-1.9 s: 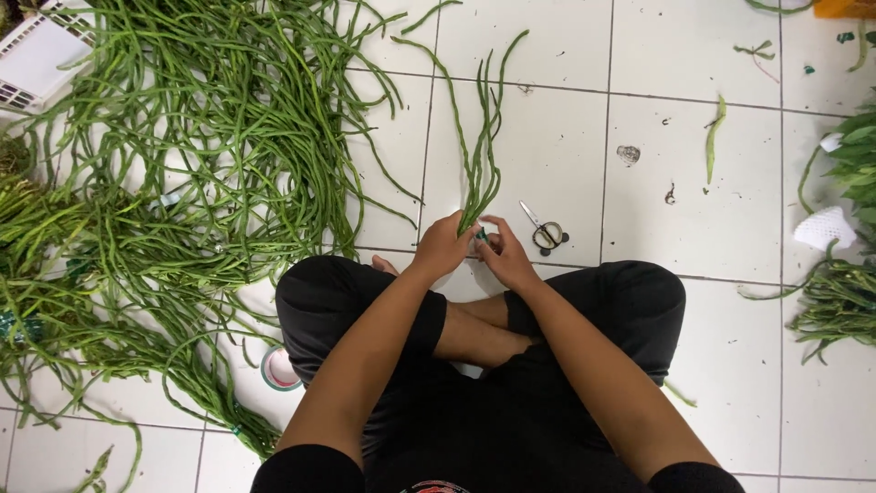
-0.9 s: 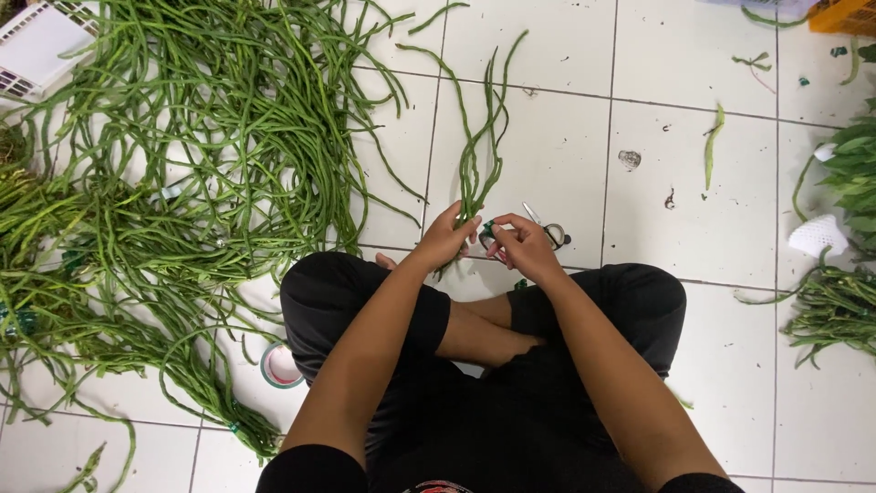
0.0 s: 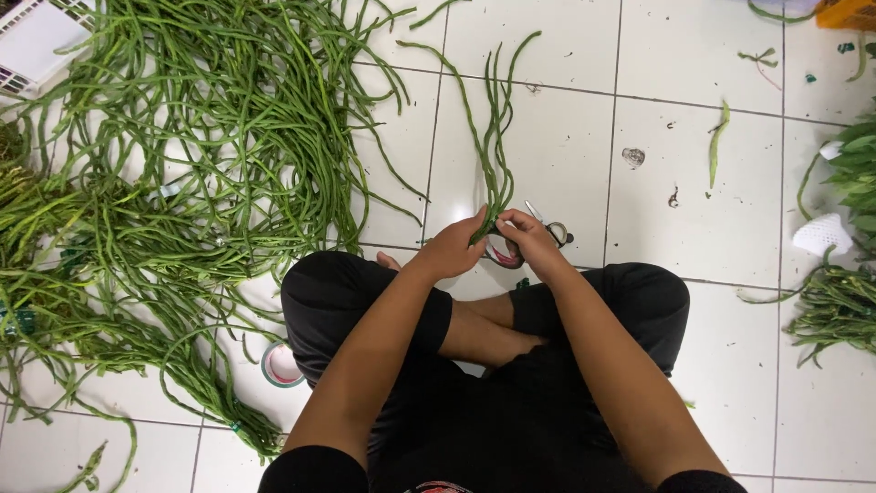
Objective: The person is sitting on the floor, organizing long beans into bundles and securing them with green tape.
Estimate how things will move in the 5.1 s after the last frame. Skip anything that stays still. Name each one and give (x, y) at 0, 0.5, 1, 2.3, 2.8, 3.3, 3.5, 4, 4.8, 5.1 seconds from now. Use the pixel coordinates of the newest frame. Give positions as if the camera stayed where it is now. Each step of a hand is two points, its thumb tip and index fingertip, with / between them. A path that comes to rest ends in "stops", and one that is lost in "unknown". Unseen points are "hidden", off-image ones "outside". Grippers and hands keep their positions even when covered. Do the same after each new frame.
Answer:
green tape roll: (504, 249) (495, 248) (493, 250) (464, 230) (460, 208) (462, 198) (467, 193) (479, 194) (494, 227) (480, 238)
left hand: (481, 237)/(485, 206) (475, 227)/(482, 206) (476, 215)/(491, 217) (472, 215)/(478, 217) (481, 219)/(477, 219) (476, 228)/(472, 216) (480, 225)/(466, 218) (469, 218)/(467, 222) (465, 203)/(471, 213) (476, 214)/(476, 213)
right hand: (500, 222)/(493, 224) (486, 231)/(484, 233) (482, 226)/(484, 232) (486, 230)/(484, 224) (490, 231)/(490, 225) (469, 196)/(477, 189) (464, 203)/(475, 199) (491, 206)/(485, 200) (498, 240)/(497, 237) (482, 240)/(479, 235)

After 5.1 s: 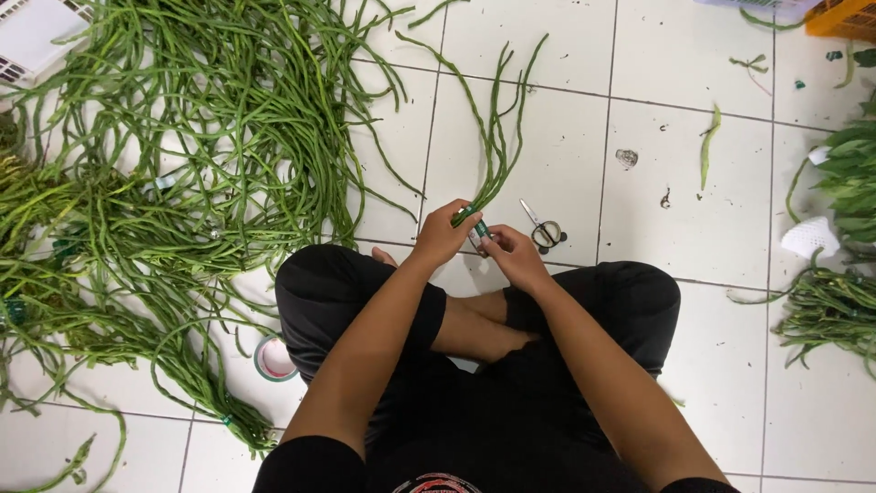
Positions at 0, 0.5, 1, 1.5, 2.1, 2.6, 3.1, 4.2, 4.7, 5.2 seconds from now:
taped bundle of long beans: (495, 155) (495, 155) (500, 160) (501, 161) (504, 164) (505, 165) (506, 169) (503, 169) (504, 161) (497, 158)
green tape roll: (479, 238) (479, 236) (479, 238) (479, 250) (480, 268) (482, 272) (482, 279) (476, 274) (473, 253) (482, 245)
small scissors: (543, 231) (543, 231) (543, 231) (543, 231) (548, 233) (540, 251) (513, 243) (515, 242) (542, 228) (557, 229)
left hand: (476, 214)/(476, 213) (470, 216)/(464, 215) (477, 211)/(473, 213) (479, 223)/(472, 224) (480, 226)/(472, 229) (477, 227)/(473, 233) (482, 231)/(478, 235) (474, 250)/(477, 237) (470, 239)/(472, 225) (475, 227)/(472, 216)
right hand: (482, 240)/(478, 235) (483, 245)/(478, 236) (481, 242)/(476, 236) (475, 247)/(481, 241) (548, 245)/(559, 240) (536, 257)/(540, 249) (516, 252)/(516, 240) (521, 250)/(518, 242) (542, 236)/(539, 228) (480, 238)/(480, 222)

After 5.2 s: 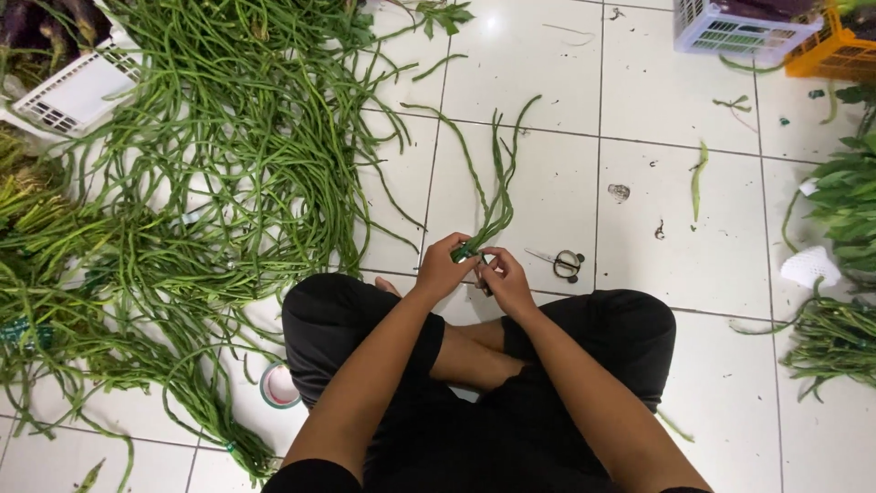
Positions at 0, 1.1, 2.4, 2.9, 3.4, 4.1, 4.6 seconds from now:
taped bundle of long beans: (495, 192) (450, 194) (177, 374) (176, 386) (163, 372) hidden hidden
green tape roll: (483, 275) (481, 282) (200, 306) (382, 252) (593, 321) (490, 248) (486, 251)
left hand: (476, 257)/(473, 247) (431, 231)/(443, 244) (227, 415)/(215, 423) (240, 412)/(205, 426) (225, 389)/(176, 411) (344, 197)/(313, 195) (356, 199)/(324, 192)
right hand: (482, 268)/(481, 253) (481, 262)/(481, 262) (195, 313)/(193, 308) (383, 239)/(385, 239) (601, 298)/(594, 298) (484, 247)/(488, 237) (479, 252)/(479, 239)

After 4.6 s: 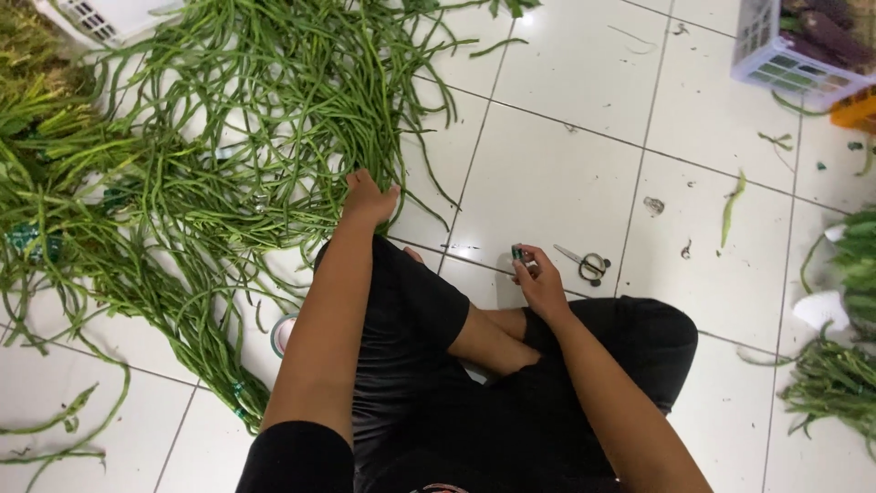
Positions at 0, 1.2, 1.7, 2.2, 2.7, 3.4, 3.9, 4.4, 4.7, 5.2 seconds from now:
green tape roll: (521, 263) (593, 300) (605, 279) (564, 275) (536, 267) (553, 273) (523, 283) (490, 287) (502, 284) (577, 267)
small scissors: (587, 264) (587, 264) (587, 264) (587, 264) (587, 264) (587, 264) (551, 248) (480, 255) (474, 251) (496, 244)
left hand: (393, 187)/(360, 174) (383, 444)/(316, 427) (444, 321)/(425, 336) (466, 271)/(447, 282) (371, 233)/(371, 235) (422, 181)/(423, 167) (432, 175)/(415, 166) (391, 200)/(371, 183) (487, 251)/(471, 232) (528, 264)/(500, 252)
right hand: (515, 263)/(516, 249) (577, 290)/(579, 269) (602, 262)/(606, 246) (561, 260)/(559, 252) (548, 243)/(548, 242) (580, 249)/(574, 252) (539, 256)/(534, 259) (504, 262)/(500, 265) (513, 260)/(510, 264) (597, 252)/(589, 248)

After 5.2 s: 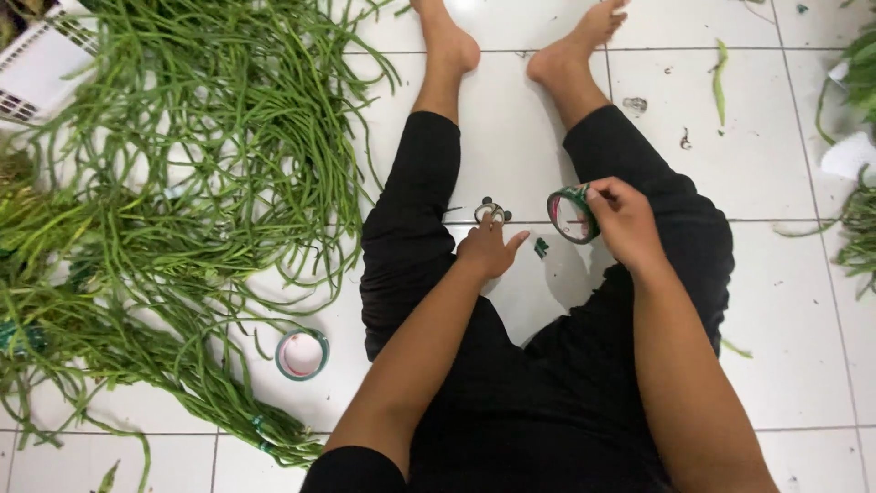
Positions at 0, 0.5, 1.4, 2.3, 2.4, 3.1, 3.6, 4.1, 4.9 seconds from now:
green tape roll: (572, 215) (544, 186) (521, 243) (523, 242) (530, 241) stops
small bunch of loose long beans: hidden hidden hidden (295, 72) (334, 79) (559, 175) (565, 166) (564, 182) (546, 189)
left hand: (524, 226)/(495, 222) (466, 187)/(464, 166) (304, 152)/(297, 148) (320, 93)/(294, 75) (354, 98)/(325, 75) (547, 232)/(543, 216) (485, 204)/(457, 181) (478, 217)/(473, 220) (519, 216)/(515, 234)
right hand: (591, 193)/(582, 192) (570, 169)/(563, 170) (530, 218)/(526, 220) (528, 216)/(528, 210) (529, 210)/(527, 206) (567, 181)/(558, 181) (584, 170)/(555, 165) (575, 178)/(555, 170) (546, 199)/(536, 185)

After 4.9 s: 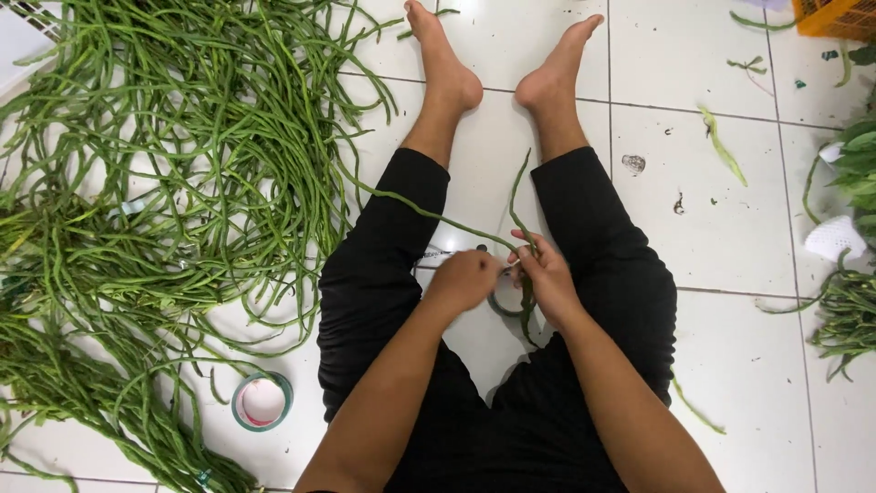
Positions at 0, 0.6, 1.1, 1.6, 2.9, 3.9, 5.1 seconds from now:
small bunch of loose long beans: (521, 240) (449, 259) (448, 217) (490, 205) (489, 198) (508, 223) (461, 257)
left hand: (495, 265)/(489, 281) (385, 189)/(397, 194) (380, 116)/(388, 106) (445, 203)/(409, 186) (320, 195)/(309, 197) (512, 238)/(488, 219) (461, 212)/(466, 217)
right hand: (522, 250)/(512, 235) (494, 291)/(482, 296) (488, 280)/(482, 291) (491, 258)/(483, 254) (488, 264)/(486, 258) (517, 234)/(499, 243) (473, 302)/(468, 312)

